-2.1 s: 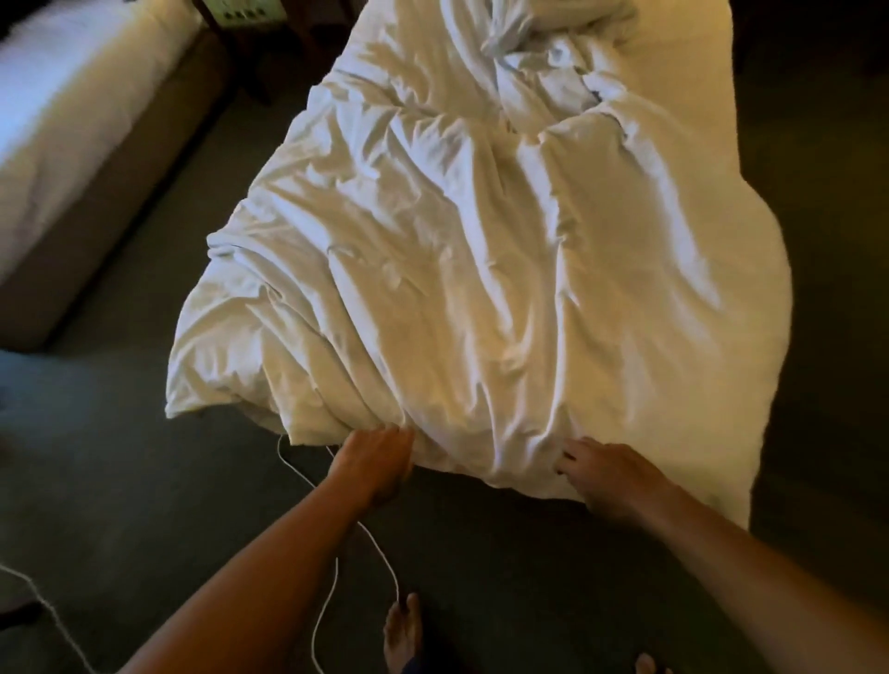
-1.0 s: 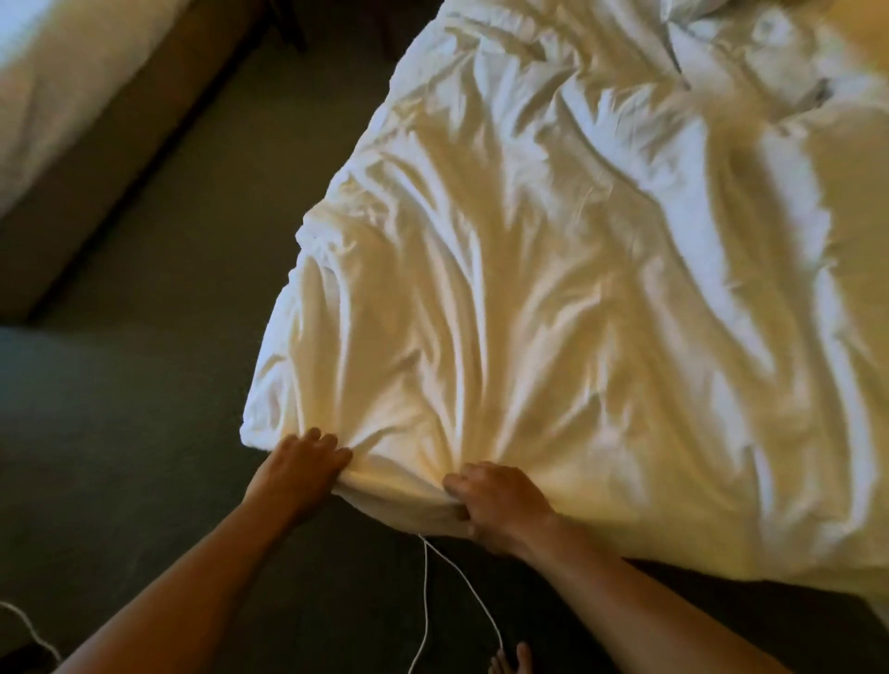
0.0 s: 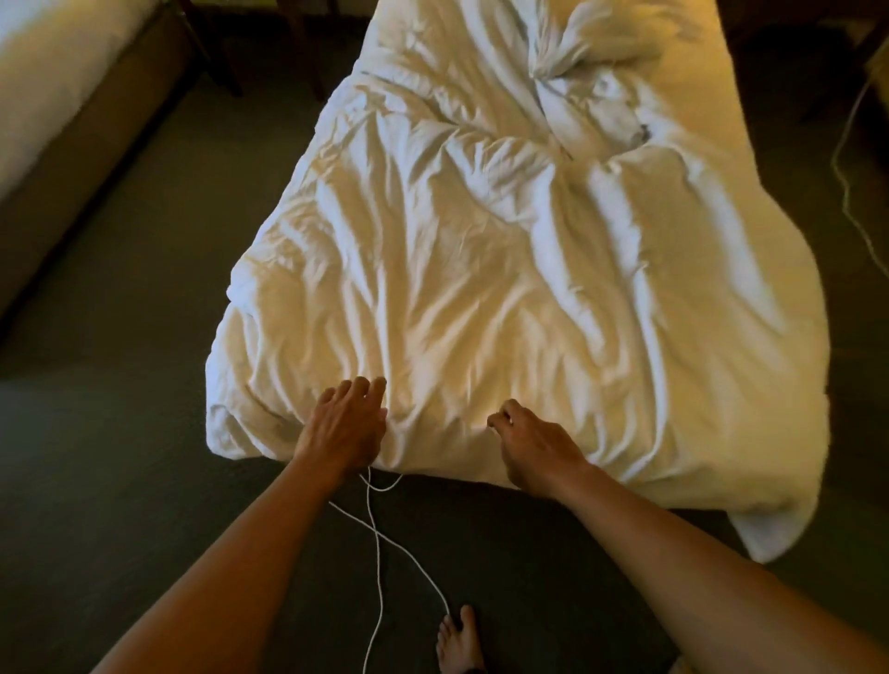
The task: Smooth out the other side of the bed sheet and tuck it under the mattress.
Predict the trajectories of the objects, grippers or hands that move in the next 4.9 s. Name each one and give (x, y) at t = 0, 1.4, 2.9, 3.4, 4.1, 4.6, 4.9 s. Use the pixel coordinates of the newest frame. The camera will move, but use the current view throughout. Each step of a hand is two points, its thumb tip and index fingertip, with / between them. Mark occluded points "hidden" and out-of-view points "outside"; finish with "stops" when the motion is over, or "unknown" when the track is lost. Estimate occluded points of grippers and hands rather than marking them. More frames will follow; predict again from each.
white duvet sheet: (514, 271) (514, 271) (514, 271) (514, 271) (463, 200) (488, 140) (510, 123)
left hand: (389, 405)/(382, 371) outside outside (662, 6)/(633, 13) (574, 17)/(572, 33) outside outside
right hand: (508, 449)/(487, 410) outside outside outside (632, 17)/(618, 27) outside outside

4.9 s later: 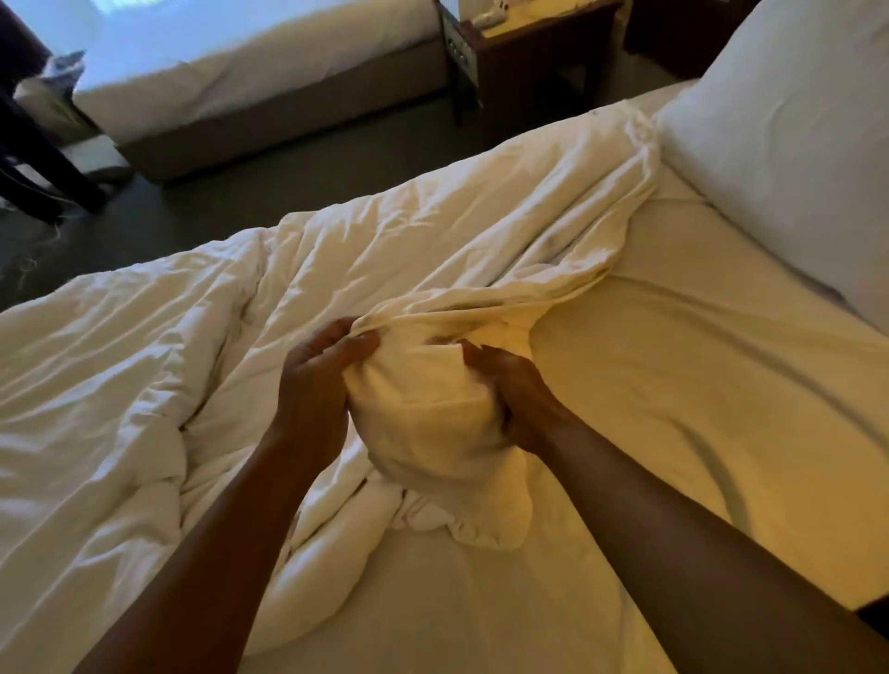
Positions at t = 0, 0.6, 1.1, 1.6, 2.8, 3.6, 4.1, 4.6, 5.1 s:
white duvet sheet: (313, 382) (388, 376) (532, 406) (531, 405) (566, 420) (561, 336) (577, 355) (605, 364) (569, 367)
left hand: (375, 338)/(385, 326) (664, 410)/(664, 408) outside/(864, 481) (783, 471)/(805, 453) outside outside outside outside outside
right hand: (462, 343)/(461, 354) (879, 540)/(841, 527) outside outside outside outside outside outside outside

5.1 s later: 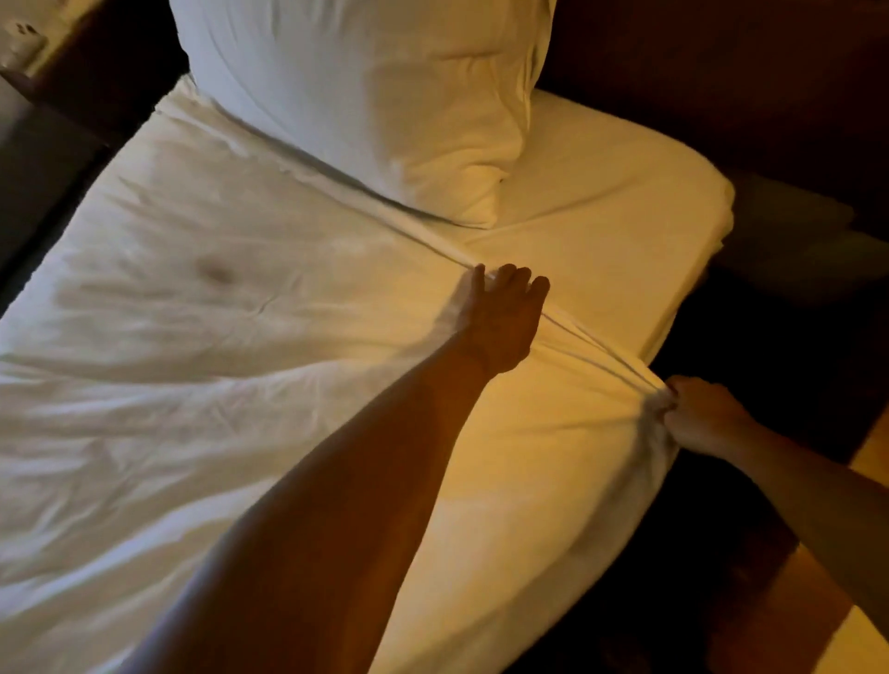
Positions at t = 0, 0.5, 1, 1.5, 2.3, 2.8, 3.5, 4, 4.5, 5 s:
white duvet sheet: (285, 396) (194, 460) (263, 447) (263, 447) outside outside outside outside outside (124, 621)
left hand: (522, 326)/(532, 282) (386, 429)/(367, 387) outside outside outside outside outside outside outside outside
right hand: (667, 412)/(663, 401) (579, 404)/(583, 360) (252, 642)/(232, 598) outside outside outside outside outside outside outside

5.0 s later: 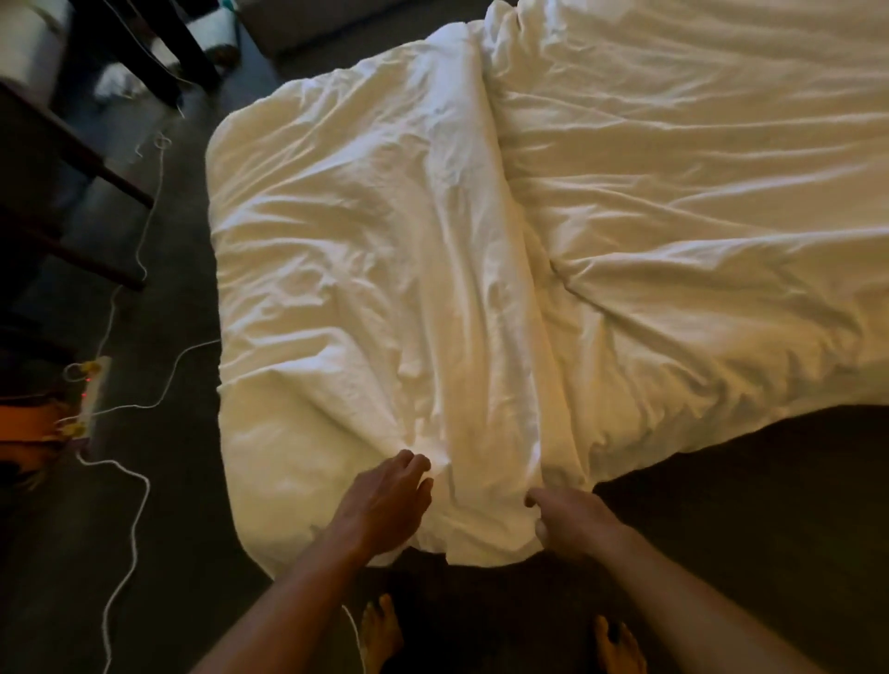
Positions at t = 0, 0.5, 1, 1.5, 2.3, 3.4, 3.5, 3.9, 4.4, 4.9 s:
white duvet sheet: (528, 257) (528, 257) (528, 257) (528, 257) (528, 257) (216, 349) (221, 345) (519, 265) (519, 265) (487, 257)
left hand: (435, 473)/(434, 459) (278, 445)/(288, 444) (204, 481)/(231, 461) (197, 477)/(228, 448) (224, 475)/(257, 462) (117, 508)/(133, 504) (121, 509)/(136, 506) (138, 415)/(160, 408) (220, 272)/(245, 255) (195, 256)/(212, 258)
right hand: (535, 521)/(521, 495) (351, 480)/(353, 482) (262, 502)/(277, 498) (263, 522)/(280, 513) (231, 513)/(261, 506) (91, 566)/(103, 556) (112, 561)/(125, 552) (154, 509)/(153, 505) (212, 312)/(235, 306) (193, 302)/(192, 295)

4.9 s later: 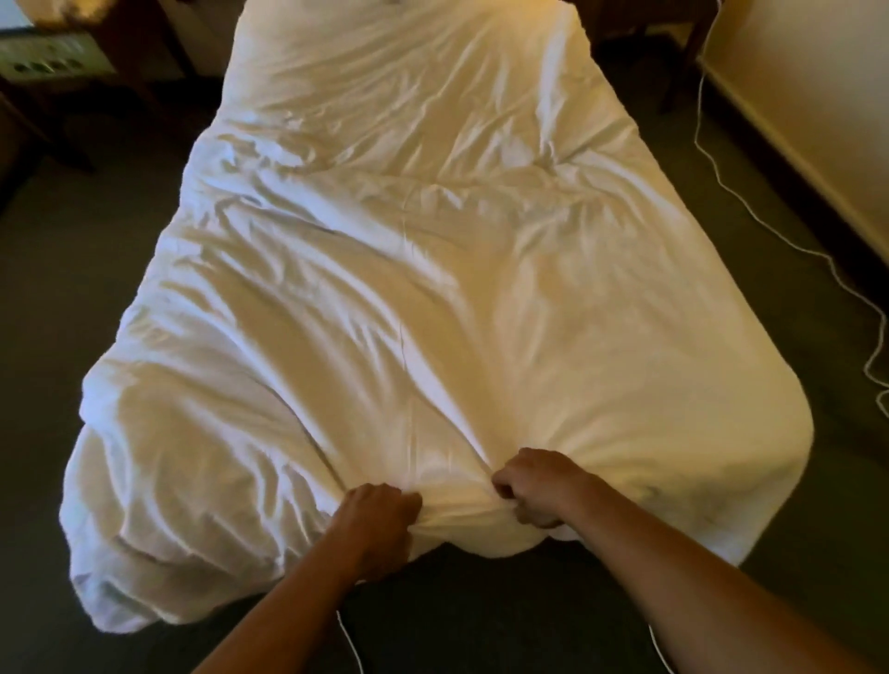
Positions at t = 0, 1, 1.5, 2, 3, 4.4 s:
white duvet sheet: (431, 278) (439, 287) (439, 287) (412, 290) (438, 251) (438, 251)
left hand: (414, 526)/(416, 506) (311, 573)/(309, 551) (99, 541)/(103, 488) (28, 618)/(69, 598) (36, 663)/(91, 605) outside
right hand: (524, 503)/(511, 504) (453, 541)/(463, 539) (166, 547)/(178, 500) (118, 596)/(110, 594) (198, 631)/(190, 602) outside

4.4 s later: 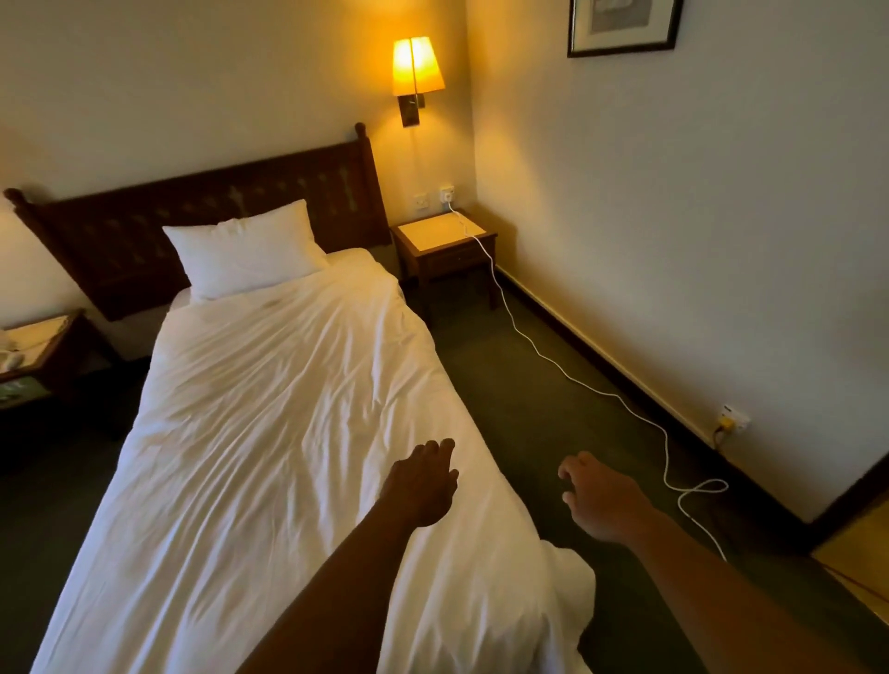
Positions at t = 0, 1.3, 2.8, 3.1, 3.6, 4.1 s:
white duvet sheet: (292, 472) (292, 472) (342, 481) (341, 507) (375, 552) (429, 575)
left hand: (458, 463)/(451, 434) (531, 473)/(505, 473) (539, 523)/(538, 521) (544, 533)/(533, 536) outside outside
right hand: (559, 483)/(553, 466) (539, 449)/(536, 454) (535, 501)/(542, 499) (549, 522)/(555, 520) (601, 619)/(602, 617) outside

